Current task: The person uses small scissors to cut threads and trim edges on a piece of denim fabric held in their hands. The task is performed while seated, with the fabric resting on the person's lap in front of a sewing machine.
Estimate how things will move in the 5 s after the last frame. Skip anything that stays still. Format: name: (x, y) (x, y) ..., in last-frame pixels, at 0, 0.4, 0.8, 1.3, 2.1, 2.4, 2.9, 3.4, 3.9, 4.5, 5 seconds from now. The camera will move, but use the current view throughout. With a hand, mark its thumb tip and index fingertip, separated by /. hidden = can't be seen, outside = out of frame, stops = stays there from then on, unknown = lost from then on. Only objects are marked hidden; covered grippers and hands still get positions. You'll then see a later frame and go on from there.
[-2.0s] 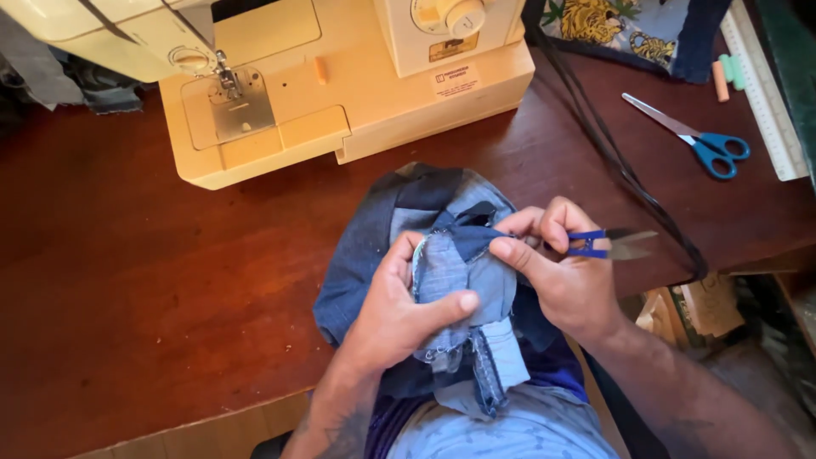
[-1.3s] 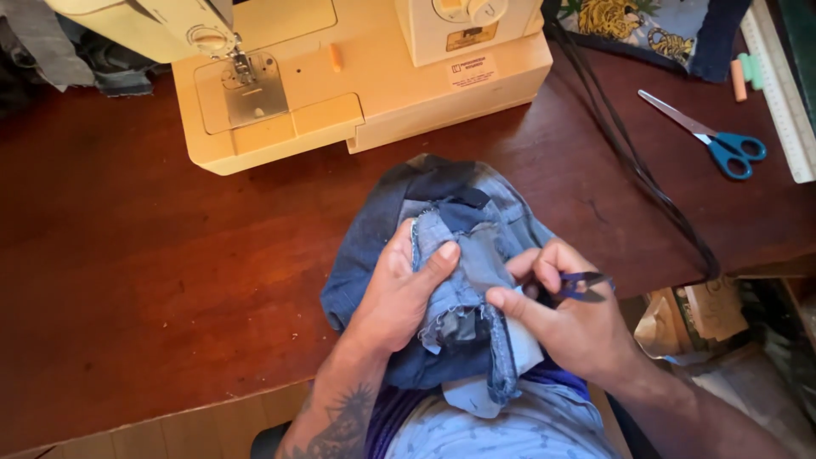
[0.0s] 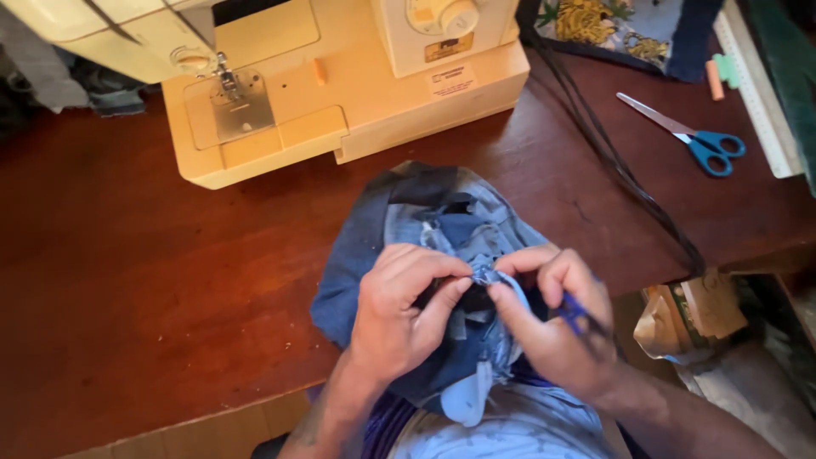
patchwork denim fabric piece: (436, 278) (437, 272) (440, 264) (442, 259) (439, 261) (439, 261) (437, 258) (440, 258) (445, 264) (447, 272) (444, 267)
small blue thread snips: (581, 321) (596, 256) (598, 296) (565, 298) (580, 324) (562, 323) (555, 317) (553, 318) (549, 306) (576, 276) (565, 283)
left hand: (469, 277)/(467, 278) (461, 270)/(463, 278) (462, 300)/(479, 294) (466, 299)/(477, 302) (467, 304)/(480, 304) (468, 304)/(478, 302) (468, 304)/(480, 300) (467, 305)/(483, 299) (472, 307)/(486, 297) (458, 288)/(473, 292) (456, 289)/(472, 295)
right hand: (495, 283)/(550, 301) (495, 268)/(551, 265) (503, 271)/(559, 280) (514, 315)/(568, 276) (557, 342)/(559, 308) (544, 345)/(536, 302) (530, 336)/(523, 303) (523, 335)/(519, 304) (502, 314)/(517, 288) (543, 273)/(543, 265) (542, 299)/(538, 265)

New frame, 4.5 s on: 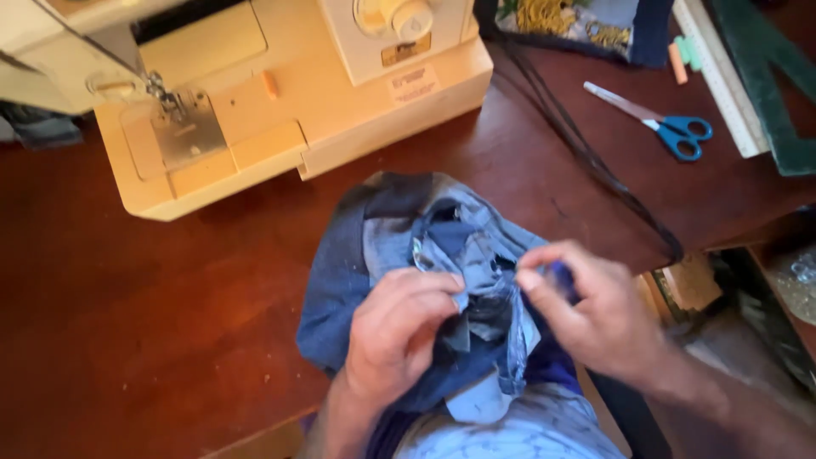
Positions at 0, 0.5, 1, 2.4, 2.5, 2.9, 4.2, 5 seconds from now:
small blue thread snips: (558, 277) (548, 288) (532, 331) (521, 324) (534, 322) (562, 285) (499, 328) (493, 329)
left hand: (439, 307)/(455, 309) (437, 309)/(454, 312) (439, 309)/(455, 311) (454, 330)/(461, 318) (443, 336)/(453, 319) (467, 325)/(462, 323) (474, 330)/(461, 324) (479, 325)/(466, 322)
right hand: (525, 277)/(525, 268) (527, 308)/(519, 271) (504, 336)/(500, 307) (504, 307)/(503, 301) (504, 303)/(510, 298) (534, 292)/(529, 268) (508, 340)/(503, 356) (505, 335)/(503, 375)

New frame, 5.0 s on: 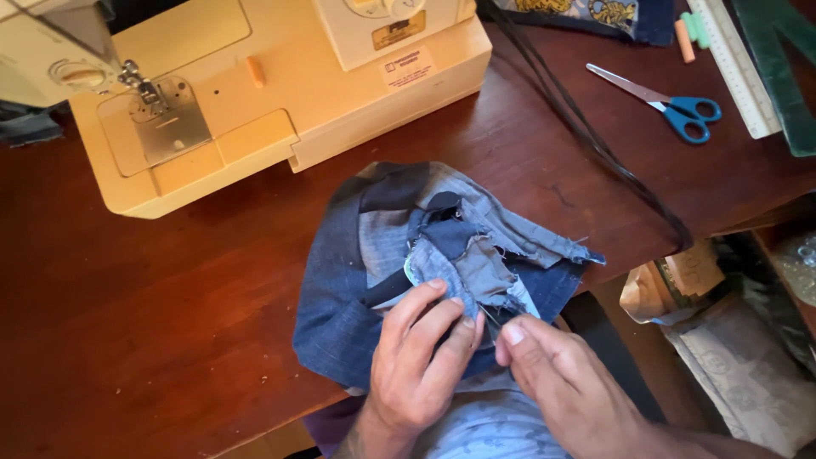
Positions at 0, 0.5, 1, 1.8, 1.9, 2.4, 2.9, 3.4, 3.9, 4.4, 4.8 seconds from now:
small blue thread snips: (497, 324) (493, 321) (529, 302) (495, 319) (491, 316) (490, 312) (491, 306) (514, 295) (555, 246) (511, 306) (504, 302)
left hand: (483, 321)/(469, 319) (486, 321)/(473, 322) (470, 319)/(460, 311) (466, 341)/(469, 324) (469, 335)/(469, 326) (468, 343)/(469, 327) (468, 341)/(469, 328) (482, 309)/(465, 297) (479, 330)/(488, 311) (474, 319)/(476, 309) (474, 321)/(474, 309)
right hand: (509, 330)/(508, 370) (505, 328)/(505, 369) (506, 296)/(505, 275) (507, 333)/(511, 366) (503, 329)/(500, 353) (494, 328)/(495, 342) (493, 321)/(495, 338) (512, 289)/(491, 270) (526, 258)/(542, 222) (508, 317)/(510, 323) (494, 309)/(499, 313)

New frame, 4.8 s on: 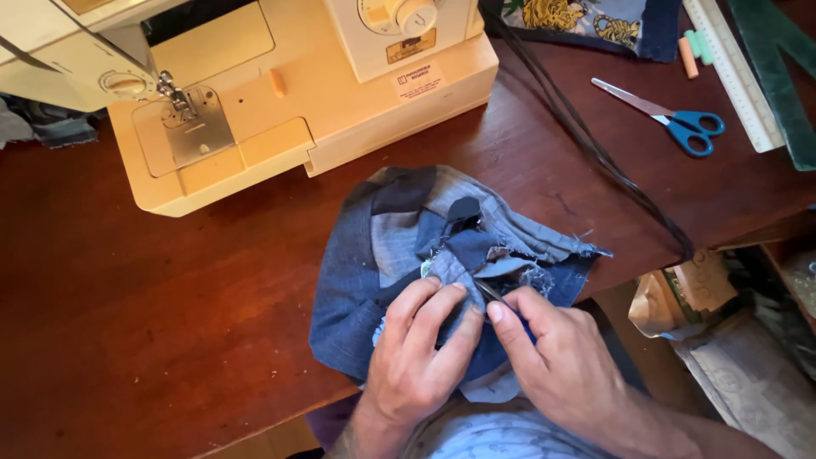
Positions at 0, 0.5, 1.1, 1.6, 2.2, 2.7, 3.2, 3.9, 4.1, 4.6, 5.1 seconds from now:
small blue thread snips: (505, 307) (506, 309) (521, 315) (556, 237) (554, 262) (567, 311) (500, 285) (495, 279) stops
left hand: (474, 323)/(475, 311) (472, 319)/(473, 308) (476, 321)/(473, 307) (464, 344)/(450, 353) (475, 282)/(485, 252) (477, 303)/(473, 250) (483, 309)/(476, 257) stops
right hand: (495, 313)/(500, 318) (494, 312)/(500, 315) (505, 324)/(521, 316) (545, 228)/(545, 215) (542, 265)/(537, 247) (541, 313)/(525, 312) (506, 293)/(514, 329) (504, 289)/(514, 325) stops

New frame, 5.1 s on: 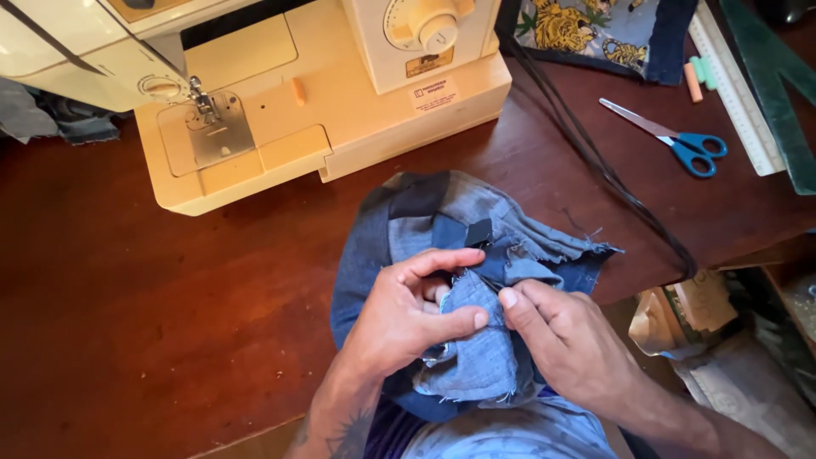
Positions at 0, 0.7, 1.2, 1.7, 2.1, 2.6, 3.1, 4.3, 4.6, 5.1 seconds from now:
patchwork denim fabric piece: (459, 284) (459, 286) (458, 290) (456, 291) (458, 294) (453, 298) (449, 296) (447, 306) stops
small blue thread snips: (497, 288) (497, 287) (521, 283) (549, 252) (531, 271) (508, 226) (525, 237) (532, 256) (572, 289) (525, 293)
left hand: (487, 320)/(483, 261) (485, 319)/(481, 258) (491, 302)/(451, 246) (466, 286)/(462, 291) (428, 265)/(434, 262) (451, 305)/(456, 295) (512, 326)/(473, 298) (454, 264)/(461, 282) (425, 241)/(423, 286) (471, 312)/(457, 285)
right hand: (507, 295)/(514, 330) (508, 294)/(515, 328) (517, 287)/(509, 271) (531, 257)/(533, 247) (513, 278)/(523, 277) (478, 249)/(488, 252) (486, 251)/(487, 243) (503, 263)/(511, 283) (511, 305)/(528, 276) (493, 308)/(498, 306)

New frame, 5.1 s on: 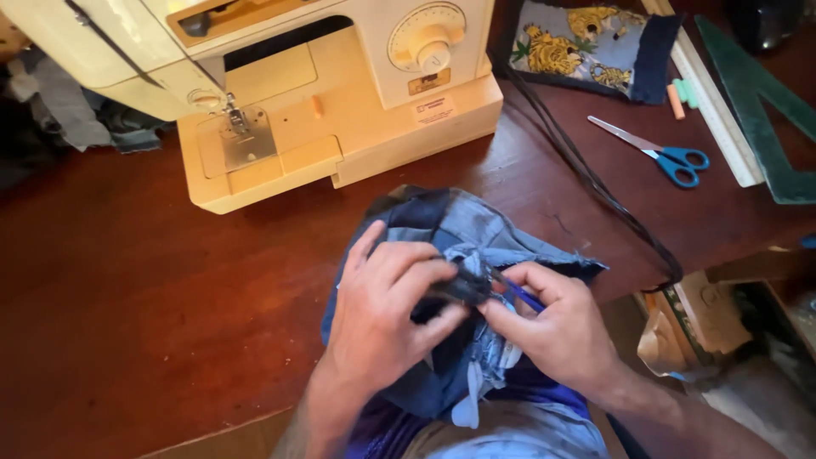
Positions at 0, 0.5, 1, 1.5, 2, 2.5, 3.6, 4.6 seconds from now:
patchwork denim fabric piece: (446, 296) (444, 292) (445, 292) (457, 289) (462, 289) (446, 291) (450, 289) (448, 284)
small blue thread snips: (518, 289) (535, 295) (508, 285) (563, 244) (573, 240) (512, 247) (521, 335) (519, 320)
left hand: (464, 299)/(451, 274) (436, 297)/(428, 310) (464, 295)/(450, 295) (354, 222)/(382, 262) (431, 273)/(427, 237) (437, 282)/(436, 277) (478, 310)/(456, 315) (496, 313)/(484, 309)
right hand: (488, 303)/(492, 301) (504, 291)/(517, 289) (488, 297)/(505, 294) (530, 263)/(540, 281) (544, 242)/(576, 260) (466, 257)/(461, 253) (507, 346)/(519, 313) (507, 320)/(523, 305)

